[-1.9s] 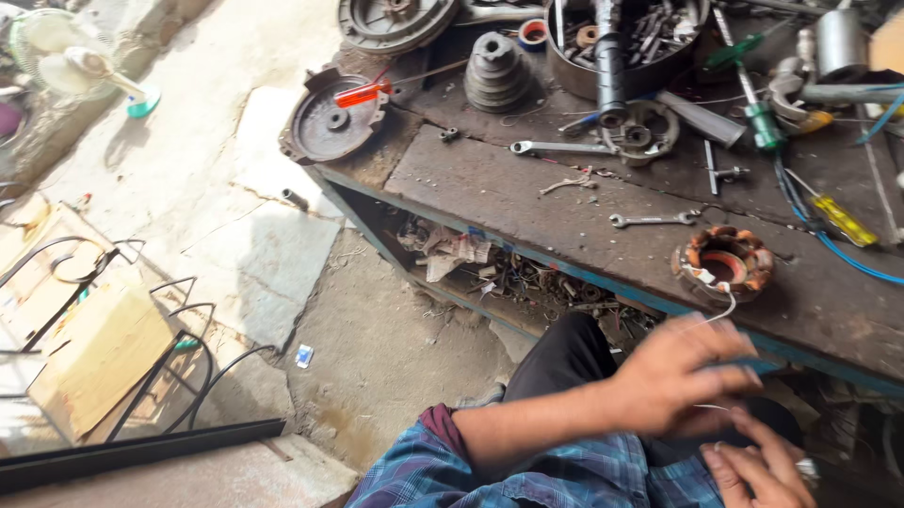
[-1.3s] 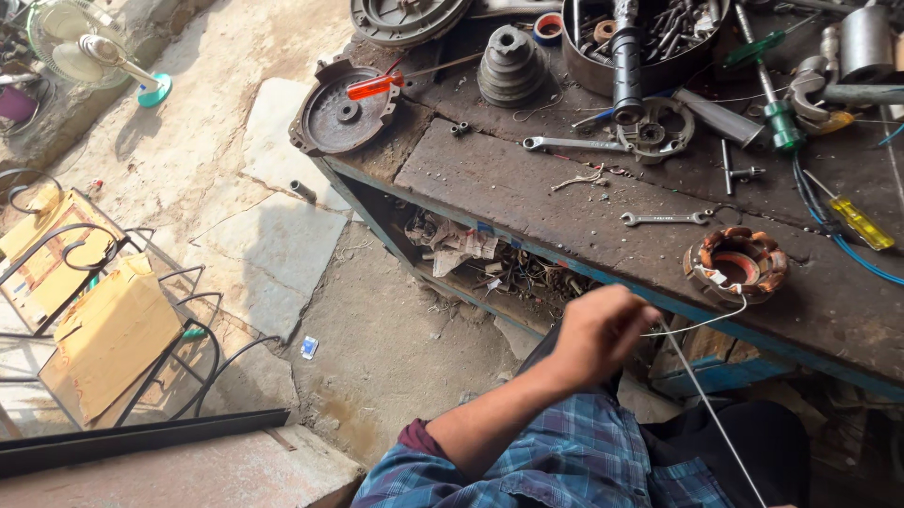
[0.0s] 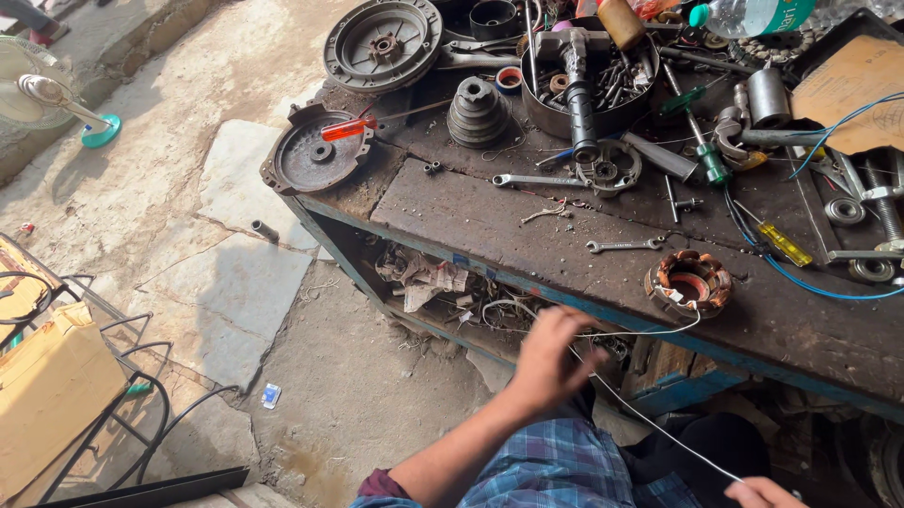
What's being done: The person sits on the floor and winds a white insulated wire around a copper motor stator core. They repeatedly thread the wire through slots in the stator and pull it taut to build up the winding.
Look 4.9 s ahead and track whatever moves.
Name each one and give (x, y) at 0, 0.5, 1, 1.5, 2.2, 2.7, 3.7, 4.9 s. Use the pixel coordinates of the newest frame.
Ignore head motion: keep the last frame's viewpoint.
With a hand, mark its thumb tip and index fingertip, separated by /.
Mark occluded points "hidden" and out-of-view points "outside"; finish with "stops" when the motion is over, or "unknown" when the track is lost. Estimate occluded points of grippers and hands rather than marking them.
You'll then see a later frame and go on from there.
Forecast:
white insulated wire: (643, 418) (640, 431) (621, 416) (684, 332) (718, 273) (787, 269) (774, 326) (776, 327)
left hand: (599, 356)/(589, 325) (586, 345)/(560, 353) (618, 333)/(608, 298) (679, 343)/(681, 279) (781, 138)/(757, 149) (774, 221)/(755, 227) (785, 187)/(751, 196) (719, 269)/(734, 258)
right hand: (718, 483)/(717, 485) outside (760, 470)/(750, 454) (773, 370)/(765, 349) (780, 187)/(768, 172) (792, 211)/(790, 198) (742, 269)/(738, 259) (718, 285)/(723, 270)

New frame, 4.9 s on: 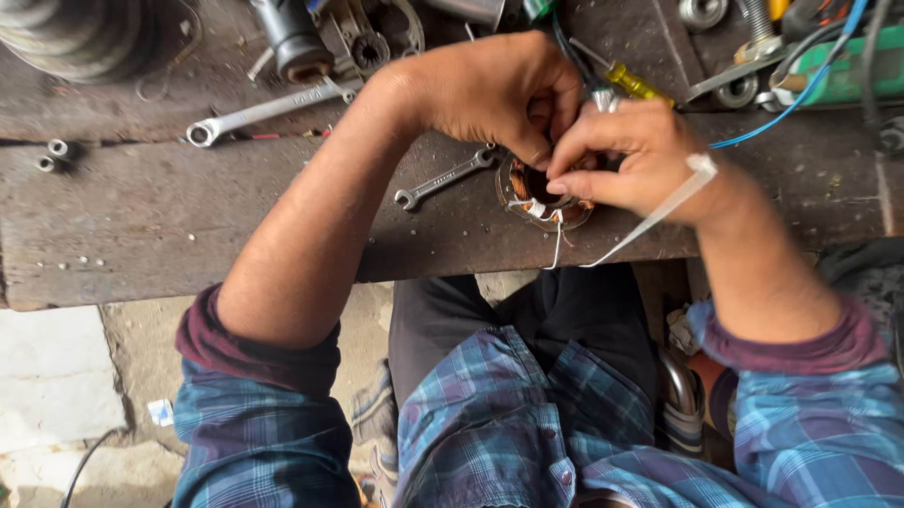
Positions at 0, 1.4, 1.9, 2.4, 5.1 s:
copper-wound motor stator: (544, 190) (565, 152) (560, 132) (560, 132) (560, 108)
white insulated wire: (636, 231) (528, 220) (579, 196) (649, 223) (661, 265)
left hand: (549, 176)/(560, 146) (576, 178)/(579, 159) (642, 96)/(616, 88) unknown
right hand: (555, 193)/(554, 169) (586, 225)/(602, 206) (630, 246)/(648, 231) (755, 366)/(765, 358) (748, 348)/(734, 358)

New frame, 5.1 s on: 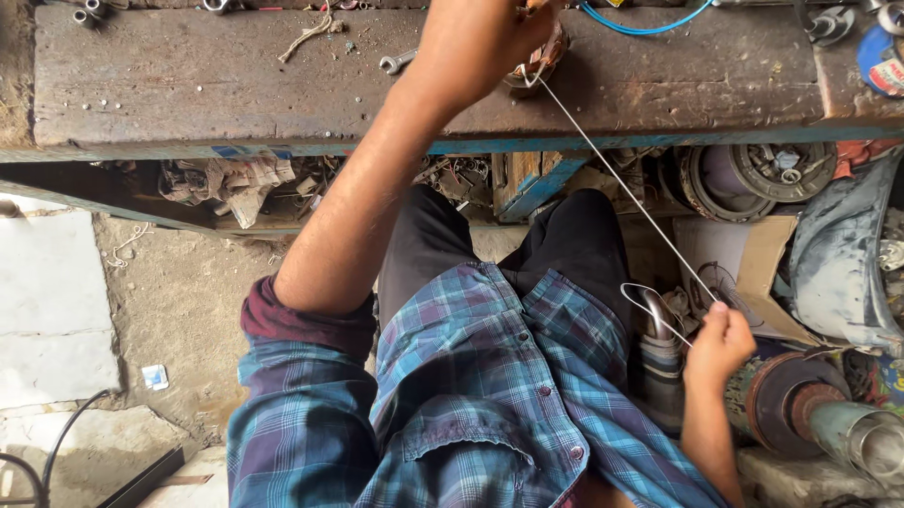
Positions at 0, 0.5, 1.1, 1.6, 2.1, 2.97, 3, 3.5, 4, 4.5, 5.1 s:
white insulated wire: (629, 190) (633, 209) (632, 212) (629, 212) (629, 214) (646, 229) (648, 232) (618, 222) (604, 220) (576, 231) (582, 220)
left hand: (541, 21)/(548, 1) (514, 75)/(522, 65) (506, 81)/(517, 69) (518, 87)/(512, 76) (523, 88)/(514, 74) (520, 98)/(514, 73) (520, 98)/(513, 73) (525, 82)/(518, 69) (526, 101)/(526, 69) (526, 90)/(529, 75) (520, 86)/(527, 70)
right hand: (719, 305)/(707, 318) (744, 336)/(736, 351) (738, 340)/(729, 355) (731, 341)/(725, 355) (730, 340)/(728, 352) (840, 378)/(836, 402) (832, 377)/(828, 400) (740, 342)/(740, 360) (707, 335)/(708, 353) (709, 328)/(707, 343) (700, 313)/(700, 326)

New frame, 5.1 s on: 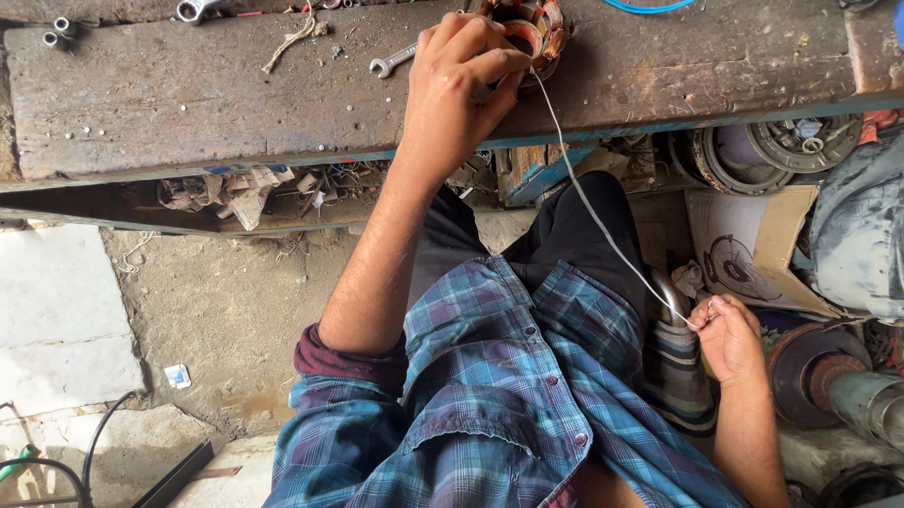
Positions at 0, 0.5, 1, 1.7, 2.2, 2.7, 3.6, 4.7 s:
copper-wound motor stator: (531, 38) (532, 37) (532, 40) (527, 37) (529, 34) (525, 37) (521, 37) (506, 41)
white insulated wire: (590, 212) (576, 209) (576, 209) (592, 208) (628, 216) (635, 217) (631, 220) (528, 218)
left hand: (518, 77)/(525, 60) (517, 85)/(534, 52) (525, 86)/(528, 55) (521, 77)/(528, 52) (521, 75)/(523, 59) (528, 82)/(527, 67) (535, 78)/(531, 55) (423, 188)/(422, 210)
right hand: (717, 299)/(717, 313) (678, 278)/(681, 290) (685, 277)/(689, 293) (705, 303)/(710, 318) (768, 344)/(762, 365) (777, 338)/(773, 363) (759, 346)/(764, 369) (663, 272)/(658, 276)

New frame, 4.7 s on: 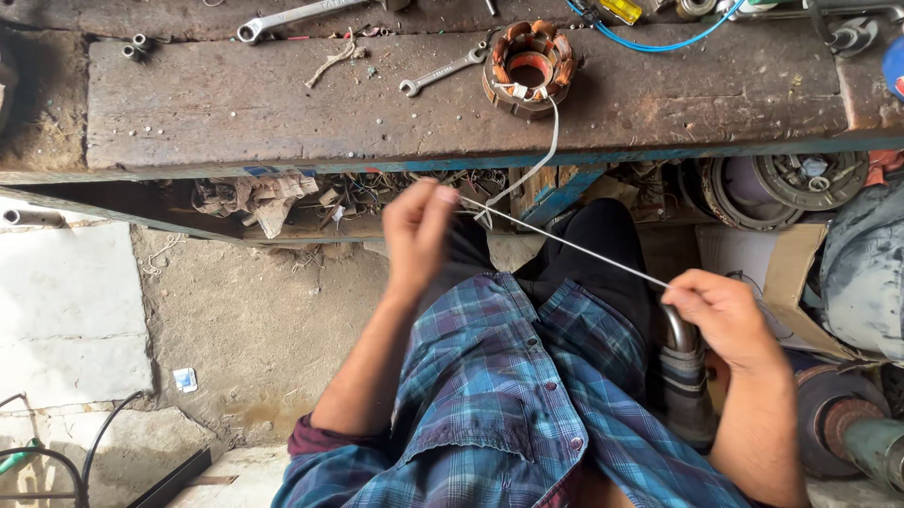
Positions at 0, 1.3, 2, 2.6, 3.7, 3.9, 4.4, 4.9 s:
copper-wound motor stator: (530, 69) (530, 69) (530, 69) (530, 69) (530, 69) (530, 69) (533, 46) (532, 49)
white insulated wire: (544, 234) (514, 237) (461, 209) (467, 209) (536, 258) (545, 198) (538, 190) (550, 161)
left hand: (448, 197)/(446, 218) (325, 191)/(336, 225) (567, 269)/(575, 283) (557, 284)/(555, 276) (545, 108)/(517, 59) (545, 83)/(519, 40) (549, 100)/(542, 65) (539, 100)/(545, 68)
right hand: (672, 297)/(667, 301) (719, 281)/(721, 275) (544, 324)/(540, 310) (580, 289)/(585, 264) (663, 121)/(669, 114) (619, 49)/(621, 42) (582, 45)/(585, 41) (553, 53)/(557, 47)

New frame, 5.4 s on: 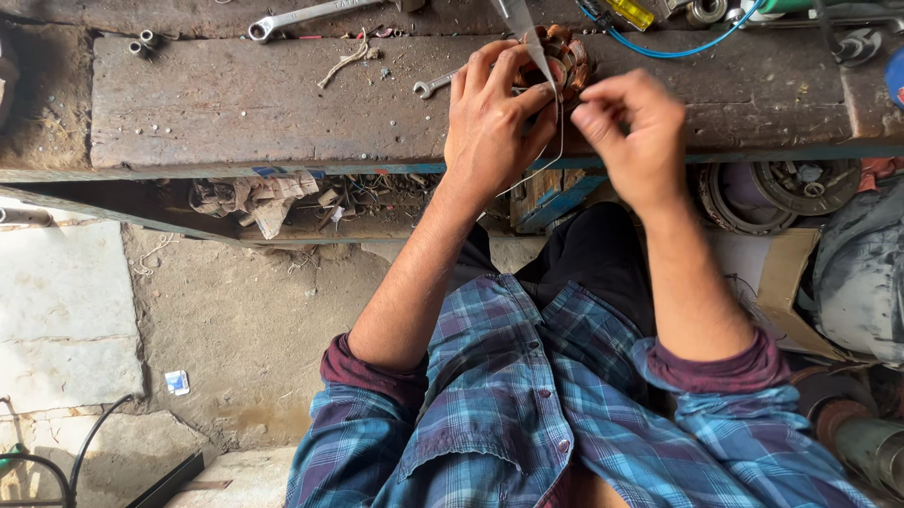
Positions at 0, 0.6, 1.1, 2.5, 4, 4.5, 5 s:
copper-wound motor stator: (557, 68) (556, 76) (560, 74) (615, 84) (615, 84) (615, 84) (576, 96)
white insulated wire: (551, 158) (534, 151) (561, 133) (636, 191) (613, 233) (571, 183) (617, 222)
left hand: (551, 111)/(552, 88) (545, 125)/(558, 100) (551, 118)/(558, 91) (610, 172)/outside unknown
right hand: (570, 108)/(581, 84) (553, 124)/(557, 112) (614, 151)/(612, 142) (658, 287)/(644, 298) (749, 394)/(774, 419) (600, 274)/(598, 255) (683, 322)/(678, 337)

